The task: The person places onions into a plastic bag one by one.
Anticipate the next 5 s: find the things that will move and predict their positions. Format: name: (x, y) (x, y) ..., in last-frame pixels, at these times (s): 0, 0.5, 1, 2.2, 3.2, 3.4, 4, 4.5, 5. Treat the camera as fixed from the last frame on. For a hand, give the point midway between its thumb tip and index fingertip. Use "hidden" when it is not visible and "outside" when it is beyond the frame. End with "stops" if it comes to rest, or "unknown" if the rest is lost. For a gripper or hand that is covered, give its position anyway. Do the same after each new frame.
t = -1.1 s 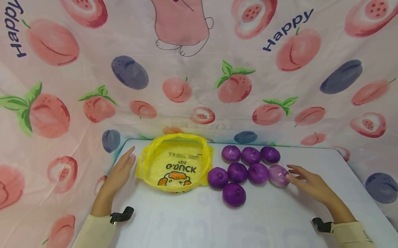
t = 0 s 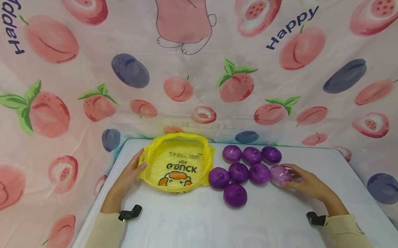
pale pinkish-purple onion: (280, 176) (281, 175) (282, 175) (261, 158) (208, 147) (198, 147) (173, 158) (169, 155) (169, 152)
right hand: (282, 174) (282, 173) (282, 174) (262, 156) (208, 145) (198, 145) (172, 155) (168, 152) (169, 148)

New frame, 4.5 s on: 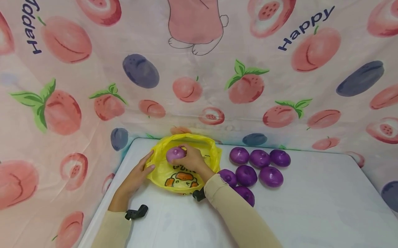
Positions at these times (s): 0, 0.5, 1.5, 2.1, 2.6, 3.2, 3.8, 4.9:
right hand: (176, 153) (176, 149) (175, 145) (185, 145) (224, 143) (264, 157) (273, 164) (272, 171)

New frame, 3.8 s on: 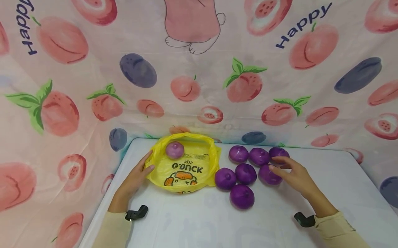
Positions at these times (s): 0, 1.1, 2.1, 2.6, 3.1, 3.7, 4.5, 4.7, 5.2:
purple onion: (270, 174) (270, 174) (271, 174) (271, 173) (269, 171) (249, 161) (225, 151) (216, 151) (198, 153)
right hand: (272, 162) (271, 169) (271, 172) (272, 171) (269, 169) (250, 159) (225, 149) (215, 149) (197, 151)

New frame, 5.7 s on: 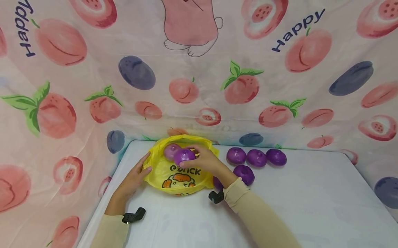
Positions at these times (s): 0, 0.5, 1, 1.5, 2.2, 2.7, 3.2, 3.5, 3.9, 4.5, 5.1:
purple onion: (185, 158) (176, 161) (170, 164) (167, 169) (168, 165) stops
right hand: (183, 156) (176, 158) (169, 161) (168, 167) (168, 164) (169, 162) (171, 163) (174, 161) (183, 160) (210, 154) (245, 149)

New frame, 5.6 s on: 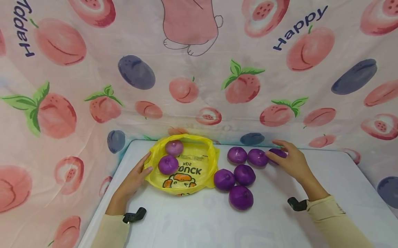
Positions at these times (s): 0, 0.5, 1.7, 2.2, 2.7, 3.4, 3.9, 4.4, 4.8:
dark purple onion: (277, 156) (277, 156) (277, 157) (277, 157) (279, 156) (276, 152) (261, 147) (238, 143) (221, 143)
right hand: (270, 147) (277, 151) (276, 155) (277, 154) (278, 153) (276, 149) (261, 143) (237, 141) (219, 140)

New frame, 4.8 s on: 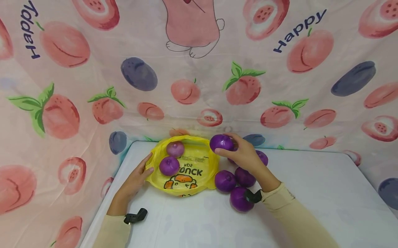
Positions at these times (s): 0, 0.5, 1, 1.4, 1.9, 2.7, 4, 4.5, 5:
dark purple onion: (222, 144) (199, 147) (184, 153) (174, 161) (170, 168) (168, 177) stops
right hand: (221, 141) (197, 144) (181, 150) (173, 157) (170, 167) (168, 175) (170, 175) (170, 173) (175, 168)

